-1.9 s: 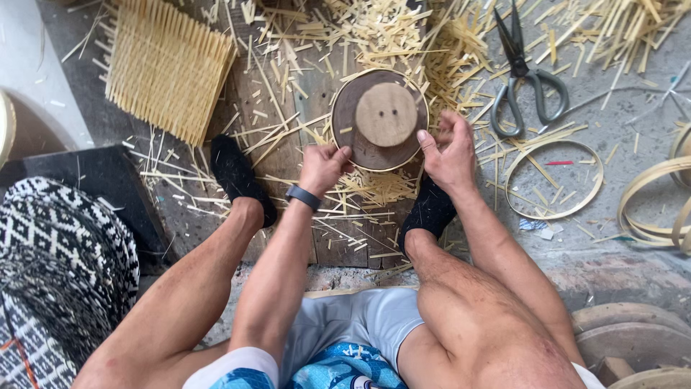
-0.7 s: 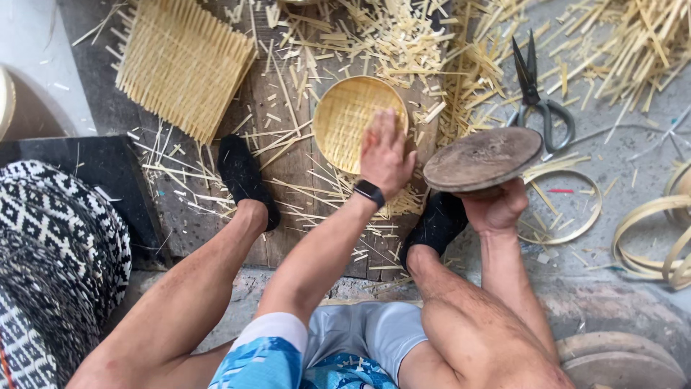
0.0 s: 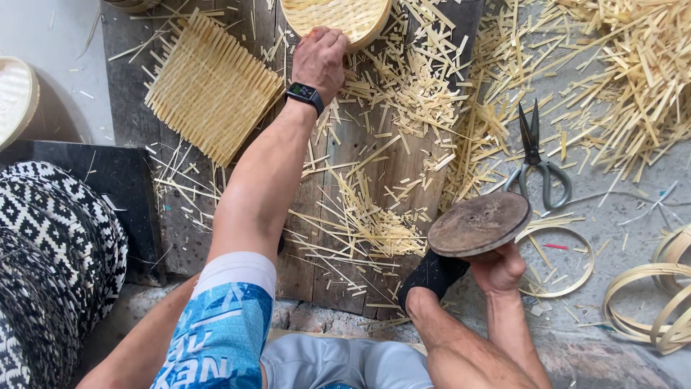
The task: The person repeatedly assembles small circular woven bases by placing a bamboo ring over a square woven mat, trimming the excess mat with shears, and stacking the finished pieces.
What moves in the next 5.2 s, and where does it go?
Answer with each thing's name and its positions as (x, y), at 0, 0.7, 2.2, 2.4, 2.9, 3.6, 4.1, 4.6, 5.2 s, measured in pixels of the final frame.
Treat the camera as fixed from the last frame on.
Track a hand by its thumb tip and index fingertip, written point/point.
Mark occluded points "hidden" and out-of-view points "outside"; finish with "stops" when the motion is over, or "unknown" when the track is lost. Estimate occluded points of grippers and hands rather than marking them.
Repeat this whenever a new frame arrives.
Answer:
round wooden mold with knob: (478, 224) (395, 168) hidden hidden hidden hidden hidden hidden hidden
round woven bamboo base: (336, 9) (335, 37) stops
woven bamboo mat: (214, 89) (214, 89) (405, 163) (408, 162) (399, 161) (414, 170) stops
thin bamboo ring: (552, 260) (552, 260) (552, 260) (552, 260) (552, 260) (543, 256) (517, 329) (469, 376) (410, 221)
left hand: (332, 49)/(343, 36) (360, 150)/(358, 138) (390, 229)/(400, 213) (360, 163)/(337, 143) (351, 165)/(343, 153) (319, 135)/(308, 124) (553, 217)/(553, 242) (431, 215)/(444, 281) (338, 167)/(357, 184)
right hand: (504, 242)/(484, 221) (433, 179)/(421, 172) (443, 183)/(443, 173) (442, 183)/(444, 176) (448, 179)/(453, 172) (553, 288)/(550, 293) (536, 304)/(540, 300) (431, 304)/(436, 303) (485, 268)/(481, 260)

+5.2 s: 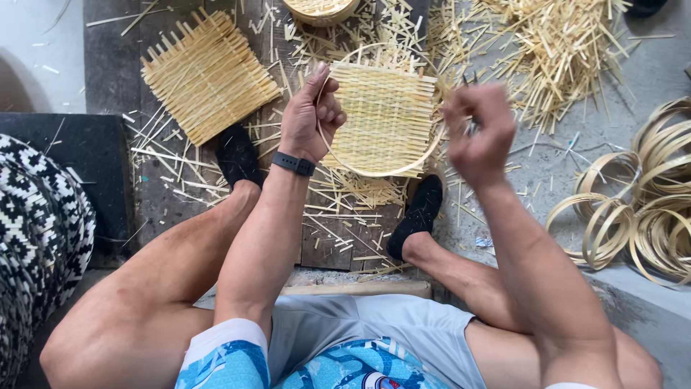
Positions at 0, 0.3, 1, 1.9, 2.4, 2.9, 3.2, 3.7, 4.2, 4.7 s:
woven bamboo mat: (380, 119) (380, 119) (380, 119) (380, 119) (380, 119) (380, 119) (365, 99) (368, 97) (367, 93) (360, 108)
thin bamboo ring: (380, 110) (386, 140) (372, 115) (359, 106) (357, 116) (359, 120) (364, 111) (368, 103) (365, 108) (359, 114)
left hand: (319, 66)/(333, 87) (341, 82)/(341, 99) (321, 81)/(329, 93) (317, 102)/(313, 94) (315, 114)/(312, 107) (317, 117)/(314, 110) (358, 69)/(354, 64) (371, 62)/(367, 61) (372, 64)/(364, 67) (366, 65)/(354, 68)
right hand: (445, 102)/(439, 108) (445, 88)/(434, 118) (421, 112)/(415, 113) (398, 110)/(400, 107) (396, 117)/(400, 113) (398, 118)/(403, 113) (336, 158)/(341, 103) (340, 148)/(342, 109) (377, 77)/(382, 61) (386, 55)/(378, 64)

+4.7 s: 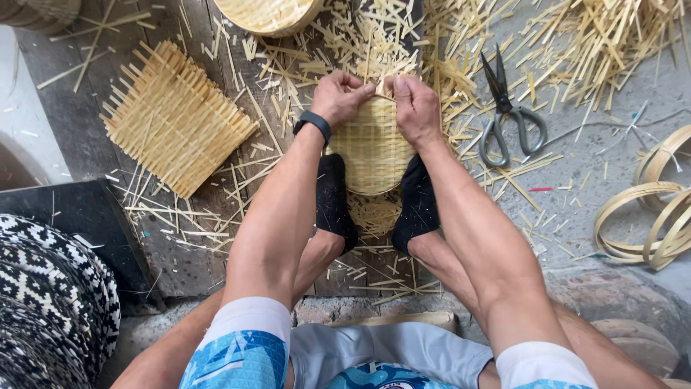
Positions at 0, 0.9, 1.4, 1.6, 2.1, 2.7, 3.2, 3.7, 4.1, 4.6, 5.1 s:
round wooden mold with knob: hidden hidden (401, 161) (400, 167) (418, 155) (418, 151) (403, 149) (403, 145) (401, 141) (407, 144) (410, 150)
woven bamboo mat: (370, 140) (379, 149) (401, 163) (396, 167) (415, 155) (415, 149) (401, 147) (400, 145) (400, 141) (404, 144) (409, 149)
thin bamboo ring: (370, 145) (379, 149) (400, 167) (400, 168) (418, 155) (417, 152) (402, 150) (402, 146) (401, 142) (406, 145) (410, 150)
large metal shears: (504, 106) (504, 106) (504, 106) (504, 106) (504, 106) (515, 113) (505, 139) (489, 175) (455, 161) (459, 152) (469, 149)
left hand: (374, 84)/(361, 85) (347, 140)/(335, 126) (384, 190)/(394, 182) (367, 208)/(379, 201) (334, 162)/(334, 154) (422, 193)/(425, 137) (405, 189)/(414, 140) (420, 177)/(395, 125) (421, 175)/(393, 120) (417, 182)/(402, 121) (401, 186)/(419, 128)
right hand: (396, 77)/(388, 84) (436, 66)/(424, 64) (499, 177)/(502, 172) (419, 182)/(436, 145) (391, 191)/(388, 151) (513, 159)/(543, 138) (487, 172)/(492, 169) (477, 193)/(500, 201) (454, 180)/(482, 174) (472, 162)/(487, 170) (485, 157)/(500, 156)

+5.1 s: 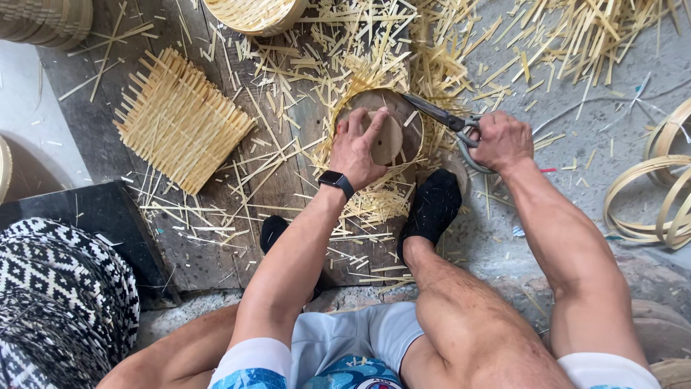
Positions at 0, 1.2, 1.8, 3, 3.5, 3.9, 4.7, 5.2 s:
woven bamboo mat: (377, 131) (377, 134) (373, 136) (371, 139) (372, 136) (374, 140) (378, 142) (384, 143)
large metal shears: (457, 124) (452, 124) (461, 112) (424, 115) (423, 116) (421, 116) (517, 99) (514, 95)
left hand: (379, 169)/(385, 109) (370, 170)/(385, 108) (392, 162)/(359, 107) (399, 157)/(357, 109) (396, 161)/(369, 111) (388, 175)/(393, 123) (366, 106)/(351, 91) (381, 106)/(375, 97)
right hand: (470, 131)/(486, 128) (470, 121)/(483, 125) (467, 130)/(491, 126) (439, 127)/(460, 113) (436, 131)/(459, 110) (458, 124)/(459, 108) (480, 136)/(493, 132) (417, 131)/(419, 128)

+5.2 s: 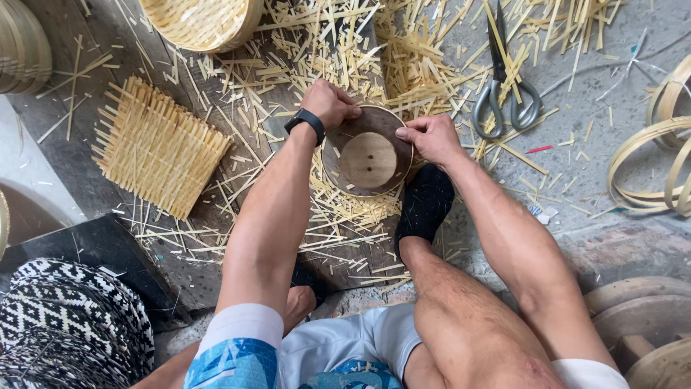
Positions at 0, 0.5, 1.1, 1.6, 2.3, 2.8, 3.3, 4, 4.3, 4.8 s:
round wooden mold with knob: (367, 150) (370, 155) (361, 142) (347, 141) (399, 164) (427, 163) (428, 161) (441, 155) (455, 164) (422, 159)
woven bamboo mat: (367, 150) (370, 155) (361, 142) (345, 140) (324, 149) (321, 133) (206, 16) outside outside hidden
thin bamboo ring: (367, 150) (370, 155) (361, 142) (345, 140) (324, 149) (321, 133) (206, 16) outside outside hidden
stack of round woven bases: (206, 26) (206, 26) (206, 26) (206, 26) (206, 26) (206, 26) (195, 22) (179, 15) (141, 9) (82, 25)
left hand: (358, 112)/(352, 103) (330, 163)/(332, 165) (343, 180)/(349, 184) (325, 178)/(328, 177) (268, 148)/(287, 146) (313, 185)/(324, 168) (219, 56)/(228, 47) (253, 33)/(257, 3) (218, 38)/(207, 5) (257, 48)/(242, 27)
right hand: (399, 133)/(402, 129) (411, 153)/(411, 153) (397, 166)/(395, 166) (387, 164)/(409, 133) (417, 183)/(398, 147) (442, 179)/(427, 160) (443, 176)/(431, 156) (456, 172)/(447, 143) (471, 179)/(462, 154) (463, 181)/(435, 137)

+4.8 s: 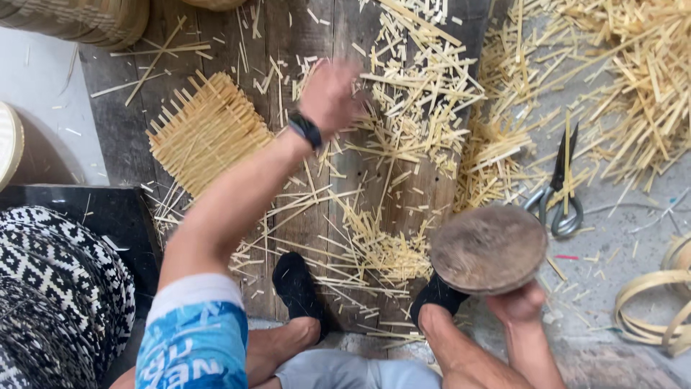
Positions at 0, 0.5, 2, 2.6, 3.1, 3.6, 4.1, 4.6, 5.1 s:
round wooden mold with knob: (489, 250) (382, 306) hidden hidden outside (332, 271) (394, 214) (379, 213) (379, 213)
woven bamboo mat: (209, 132) (209, 132) (209, 132) (209, 132) (209, 132) (209, 132) (209, 132) (208, 137) (257, 151)
left hand: (366, 89)/(361, 65) (350, 278)/(345, 245) outside outside/(192, 386) outside (303, 234)/(298, 222) (356, 213)/(341, 202) (228, 207)/(216, 180) (221, 171)/(218, 164)
right hand: (535, 290)/(503, 232) (482, 306)/(468, 284) outside (397, 315)/(392, 297) outside outside/(532, 388) (484, 328)/(481, 321) (422, 284)/(422, 284) (425, 284)/(425, 284)

